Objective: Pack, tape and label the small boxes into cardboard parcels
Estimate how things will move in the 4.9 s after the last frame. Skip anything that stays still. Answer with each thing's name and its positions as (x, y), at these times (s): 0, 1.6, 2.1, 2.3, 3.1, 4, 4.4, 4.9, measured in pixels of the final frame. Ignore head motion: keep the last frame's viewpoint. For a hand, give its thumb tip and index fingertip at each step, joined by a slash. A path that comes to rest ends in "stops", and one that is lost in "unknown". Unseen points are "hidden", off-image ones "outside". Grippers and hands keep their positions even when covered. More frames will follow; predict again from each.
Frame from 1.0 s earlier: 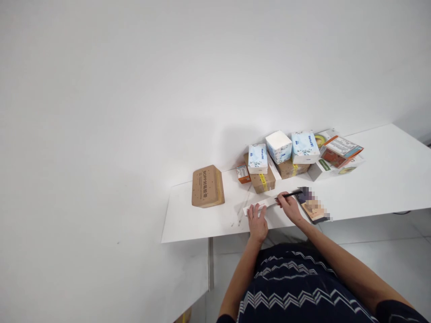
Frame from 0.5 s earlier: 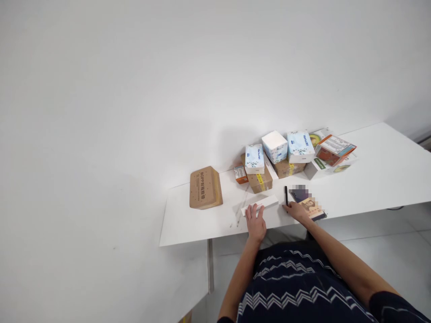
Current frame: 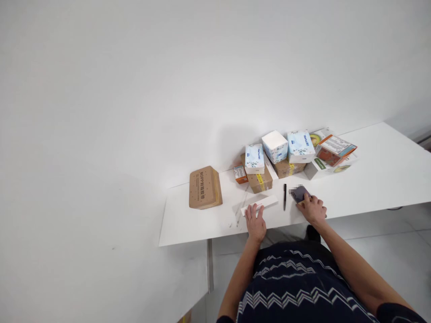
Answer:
smartphone: (305, 200) (272, 219) (271, 218) (271, 218) (298, 204) (304, 203) stops
slim white box: (260, 205) (249, 208) (249, 206) (249, 206) (261, 204) (230, 185) (239, 168) (238, 170)
left hand: (260, 220)/(263, 206) (265, 219)/(261, 207) (266, 220)/(261, 208) (266, 221)/(261, 208) (254, 216)/(252, 203) (230, 192)/(225, 190) (241, 177)/(236, 173) (206, 195)/(195, 195)
right hand: (299, 203)/(305, 195) (273, 210)/(260, 213) (272, 208)/(259, 212) (272, 208)/(259, 211) (301, 197)/(295, 195) (303, 201)/(308, 195) (308, 200)/(311, 195) (306, 200)/(307, 193)

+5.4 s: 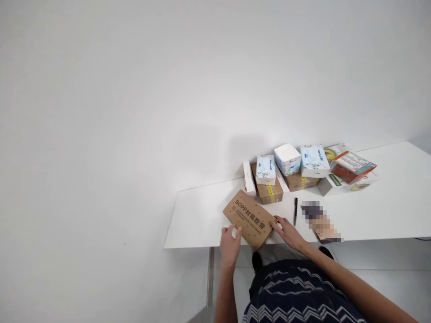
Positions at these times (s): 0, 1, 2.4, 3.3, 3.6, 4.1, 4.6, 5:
brown printed cardboard box: (250, 219) (265, 223) (263, 227) (265, 228) (266, 227) (265, 224) (260, 223) (264, 220)
left hand: (239, 229)/(236, 225) (237, 228)/(245, 228) (228, 229)/(239, 232) (221, 226)/(237, 230) (223, 226)/(239, 229) (222, 225)/(238, 227) (256, 222)/(262, 220) (270, 222)/(273, 218)
right hand: (274, 223)/(273, 218) (292, 219)/(286, 219) (297, 233)/(288, 225) (296, 219)/(291, 208) (292, 220)/(288, 210) (288, 219)/(284, 210) (281, 223)/(278, 218) (291, 215)/(296, 213)

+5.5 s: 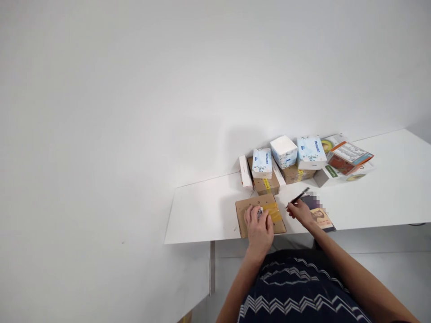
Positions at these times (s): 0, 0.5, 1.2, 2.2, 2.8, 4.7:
black pen: (298, 198) (286, 205) (270, 202) (290, 205) (284, 211) (284, 211)
smartphone: (318, 213) (318, 213) (318, 213) (318, 213) (315, 212) (277, 226)
left hand: (267, 218)/(269, 212) (275, 221)/(274, 211) (269, 218)/(267, 206) stops
right hand: (289, 205)/(289, 208) (272, 200)/(269, 200) (266, 200)/(265, 203) (290, 212)/(293, 215) (306, 213)/(315, 205) (278, 209)/(259, 213)

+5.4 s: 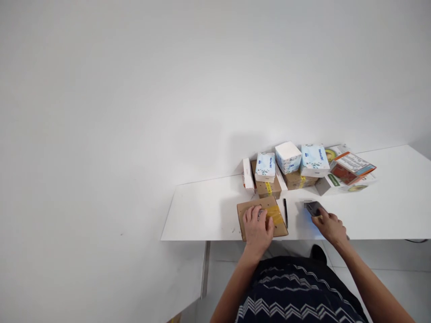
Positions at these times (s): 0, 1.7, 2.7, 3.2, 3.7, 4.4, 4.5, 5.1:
smartphone: (318, 214) (325, 220) stops
slim white box: (248, 175) (248, 175) (248, 175) (245, 177) (241, 219) (264, 220) stops
brown printed cardboard box: (262, 218) (234, 219) (219, 189) stops
left hand: (269, 219)/(268, 212) (217, 213)/(216, 210) (226, 196)/(226, 189) (247, 187)/(243, 182) (221, 223)/(224, 219) (241, 215)/(240, 206) (242, 215)/(240, 206) (257, 225)/(253, 215)
right hand: (313, 216)/(318, 209) (253, 228)/(252, 221) (261, 228)/(264, 230) (264, 228)/(266, 231) (272, 209)/(268, 212) (282, 212)/(279, 212) (280, 214)/(276, 216) (278, 215)/(275, 218)

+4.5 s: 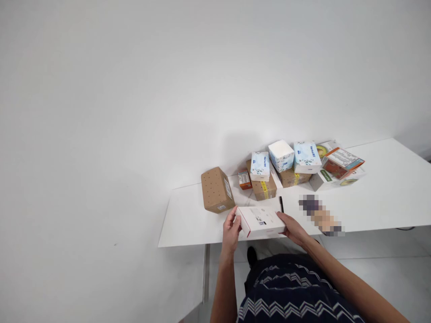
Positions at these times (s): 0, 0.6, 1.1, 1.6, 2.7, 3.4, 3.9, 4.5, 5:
black pen: (281, 205) (281, 205) (281, 205) (281, 205) (281, 205) (281, 205) (282, 208) (291, 206) (274, 210)
slim white box: (261, 222) (259, 220) (260, 215) (261, 217) (259, 217) (257, 213) (247, 213) (257, 212) (259, 212)
left hand: (239, 216)/(237, 207) (254, 225)/(250, 216) (256, 222)/(251, 212) (253, 229)/(250, 214) (256, 224)/(251, 211) (243, 221)/(238, 213) (245, 215)/(242, 206) (254, 218)/(250, 206) (253, 211)/(255, 206)
right hand: (276, 212)/(273, 215) (275, 213)/(272, 216) (273, 217)/(268, 203) (278, 219)/(273, 209) (268, 221)/(260, 211) (275, 214)/(272, 207) (281, 217)/(283, 215) (283, 208)/(286, 210) (263, 210)/(261, 212)

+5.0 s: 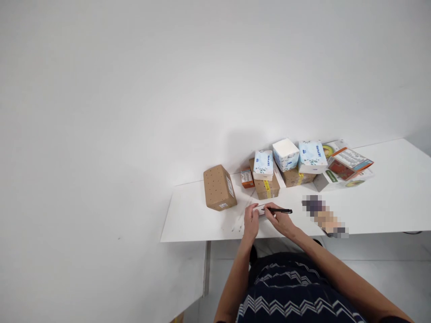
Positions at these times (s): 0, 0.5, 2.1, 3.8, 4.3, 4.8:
black pen: (278, 210) (273, 211) (292, 209) stops
smartphone: (324, 216) (324, 216) (318, 211) (280, 229) (319, 213) (312, 211)
slim white box: (261, 211) (261, 212) (263, 211) (258, 210) (254, 209) (210, 194)
left hand: (255, 210)/(258, 205) (255, 210)/(258, 205) (255, 209)/(257, 205) (256, 209)/(258, 206) (254, 215)/(251, 209) (208, 208)/(209, 208)
right hand: (265, 210)/(263, 211) (265, 210)/(262, 213) (313, 215)/(318, 207) (281, 217)/(266, 218) (314, 217)/(319, 209) (307, 215)/(311, 207)

